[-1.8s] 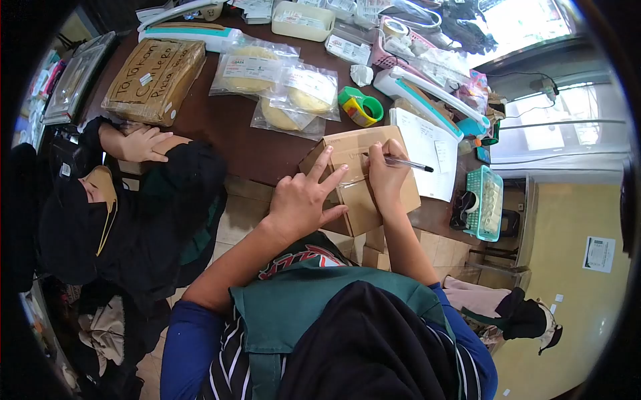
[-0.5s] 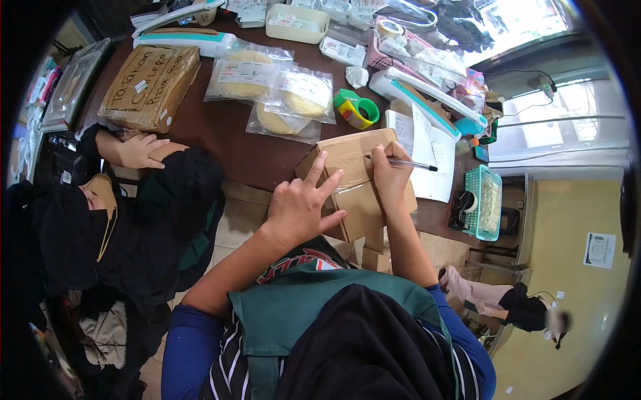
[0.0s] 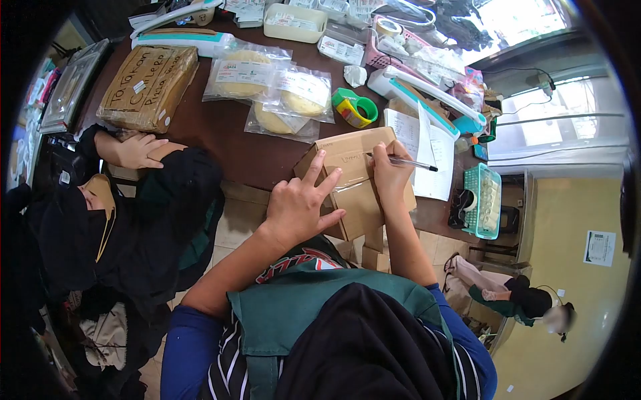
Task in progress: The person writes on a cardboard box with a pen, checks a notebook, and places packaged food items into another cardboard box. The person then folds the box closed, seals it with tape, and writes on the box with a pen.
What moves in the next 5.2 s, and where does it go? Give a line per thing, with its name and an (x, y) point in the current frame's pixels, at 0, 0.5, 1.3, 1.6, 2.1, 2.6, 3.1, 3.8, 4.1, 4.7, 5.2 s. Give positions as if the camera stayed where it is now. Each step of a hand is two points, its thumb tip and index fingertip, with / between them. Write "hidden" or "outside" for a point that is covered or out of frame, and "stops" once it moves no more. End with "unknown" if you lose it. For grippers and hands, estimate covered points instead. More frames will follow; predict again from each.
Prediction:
ballpoint pen with black cap: (404, 161) (404, 161) (408, 160) (410, 159) (410, 159) (410, 159) (413, 158) (414, 158) (415, 159) (390, 170) (406, 169)
right hand: (378, 146)/(386, 162) (378, 146)/(388, 163) (384, 143)/(389, 161) (384, 145)/(393, 161) (386, 145)/(395, 161) (386, 145)/(395, 162) (391, 141)/(397, 159) (394, 142)/(397, 159) (395, 142)/(399, 159) (360, 155)/(368, 171) (380, 152)/(390, 168)

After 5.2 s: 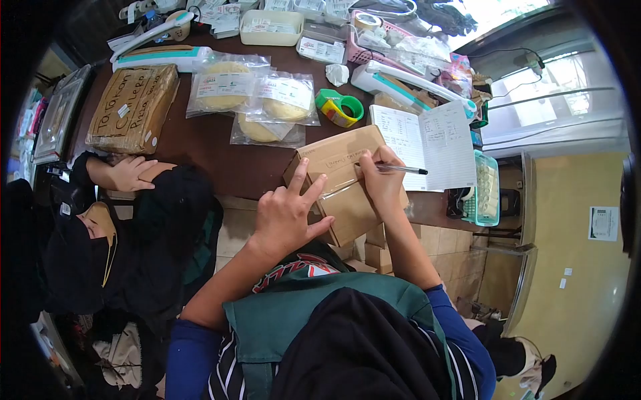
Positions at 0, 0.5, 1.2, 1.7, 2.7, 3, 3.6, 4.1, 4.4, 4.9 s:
ballpoint pen with black cap: (393, 168) (408, 161) (384, 173) (372, 174) (370, 165) (371, 164) (373, 164) (374, 164) (374, 164) (380, 162)
right hand: (365, 153)/(376, 169) (386, 144)/(392, 163) (352, 158)/(361, 175) (340, 164)/(350, 177) (339, 154)/(352, 167) (340, 152)/(353, 164) (343, 152)/(355, 166) (343, 152)/(356, 165) (349, 148)/(357, 165) (349, 149)/(360, 166)

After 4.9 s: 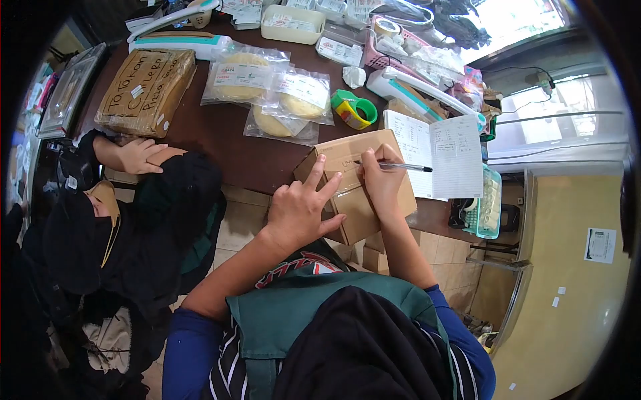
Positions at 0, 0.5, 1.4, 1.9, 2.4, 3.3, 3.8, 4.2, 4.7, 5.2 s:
ballpoint pen with black cap: (395, 165) (392, 167) (396, 165) (400, 166) (401, 163) (404, 165) (406, 166) (405, 165) (407, 162) (416, 159)
right hand: (366, 150)/(375, 167) (365, 152)/(375, 169) (369, 151)/(380, 166) (374, 151)/(383, 167) (377, 146)/(382, 163) (380, 149)/(384, 165) (383, 147)/(386, 163) (384, 148)/(388, 164) (384, 146)/(392, 163) (392, 144)/(397, 161)

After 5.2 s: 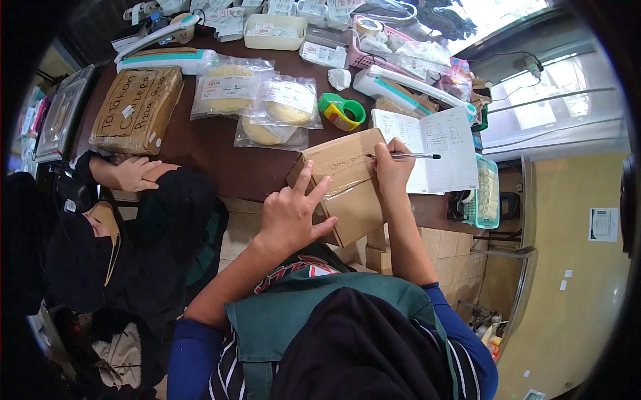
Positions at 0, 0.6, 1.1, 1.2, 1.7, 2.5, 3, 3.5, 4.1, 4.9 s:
small taped cardboard box: (347, 185) (347, 184) (348, 184) (348, 184) (348, 184) (349, 183) (351, 183) (362, 182) (379, 175) (393, 179)
ballpoint pen with black cap: (405, 156) (399, 160) (399, 159) (399, 158) (401, 159) (402, 159) (402, 159) (461, 186) (450, 207) (451, 193)
notebook with red plaid cover: (424, 151) (424, 151) (424, 151) (424, 151) (424, 151) (424, 151) (424, 151) (424, 151) (409, 158) (418, 154)
right hand: (378, 143)/(385, 160) (371, 146)/(380, 162) (373, 146)/(384, 161) (373, 146)/(384, 160) (375, 146)/(385, 161) (378, 145)/(387, 161) (383, 142)/(388, 160) (459, 171)/(446, 172) (445, 197)/(437, 196) (441, 186)/(440, 187)

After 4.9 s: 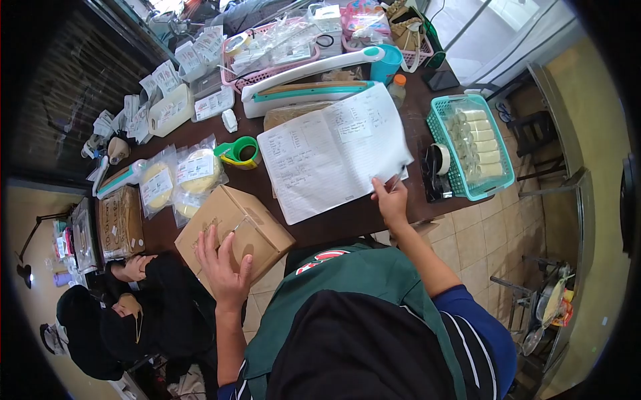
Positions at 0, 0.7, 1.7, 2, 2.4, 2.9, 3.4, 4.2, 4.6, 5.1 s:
small taped cardboard box: (234, 237) (233, 232) (230, 229) (232, 244) (230, 246) (228, 259) (252, 273) (414, 340) (448, 321) (451, 304)
ballpoint pen with black cap: (396, 181) (335, 185) (340, 148) (341, 154) stops
left hand: (248, 254)/(231, 236) (249, 250)/(227, 233) (241, 252)/(211, 233) (188, 269)/(179, 264) (197, 265)/(203, 255) (194, 272)/(197, 259) (221, 295)/(218, 274) (408, 346)/(420, 316) (444, 320)/(454, 292) (441, 309)/(450, 286)
right hand: (373, 180)/(376, 180) (341, 189)/(342, 180) (340, 158)/(344, 145) (299, 181)/(300, 178) (247, 198)/(247, 196) (264, 234)/(265, 234) (296, 247)/(281, 249) (439, 336)/(430, 326) (463, 324)/(456, 316) (461, 318)/(453, 316)

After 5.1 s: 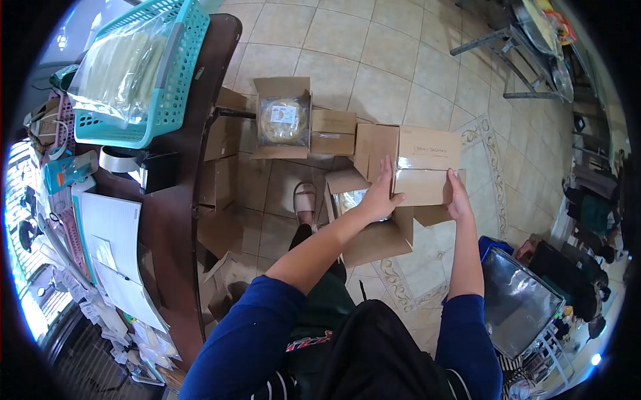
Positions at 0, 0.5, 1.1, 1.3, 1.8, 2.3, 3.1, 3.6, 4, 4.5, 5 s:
small taped cardboard box: (417, 166) (415, 162) (405, 176) (405, 176) (405, 176) hidden hidden hidden hidden hidden hidden
notebook with red plaid cover: (116, 257) (116, 257) (116, 257) (116, 257) (116, 257) (125, 264) (112, 271) (111, 293) (110, 295) (110, 295) hidden
left hand: (404, 195)/(384, 154) (344, 240)/(334, 210) (285, 325)/(295, 325) (279, 326)/(287, 325) (215, 341)/(224, 332) (155, 325)/(156, 317) (165, 318)/(133, 306) (219, 337)/(205, 338) (300, 329)/(311, 327) (318, 357)/(328, 350) (331, 342)/(340, 333)
right hand: (450, 168)/(442, 166) (436, 170)/(457, 161) (350, 288)/(345, 281) (343, 262)/(347, 257) (160, 282)/(169, 272) (132, 198)/(139, 189) (114, 249)/(119, 240) (112, 298)/(99, 295) (151, 350)/(149, 346) (210, 362)/(196, 364) (208, 358)/(196, 359)

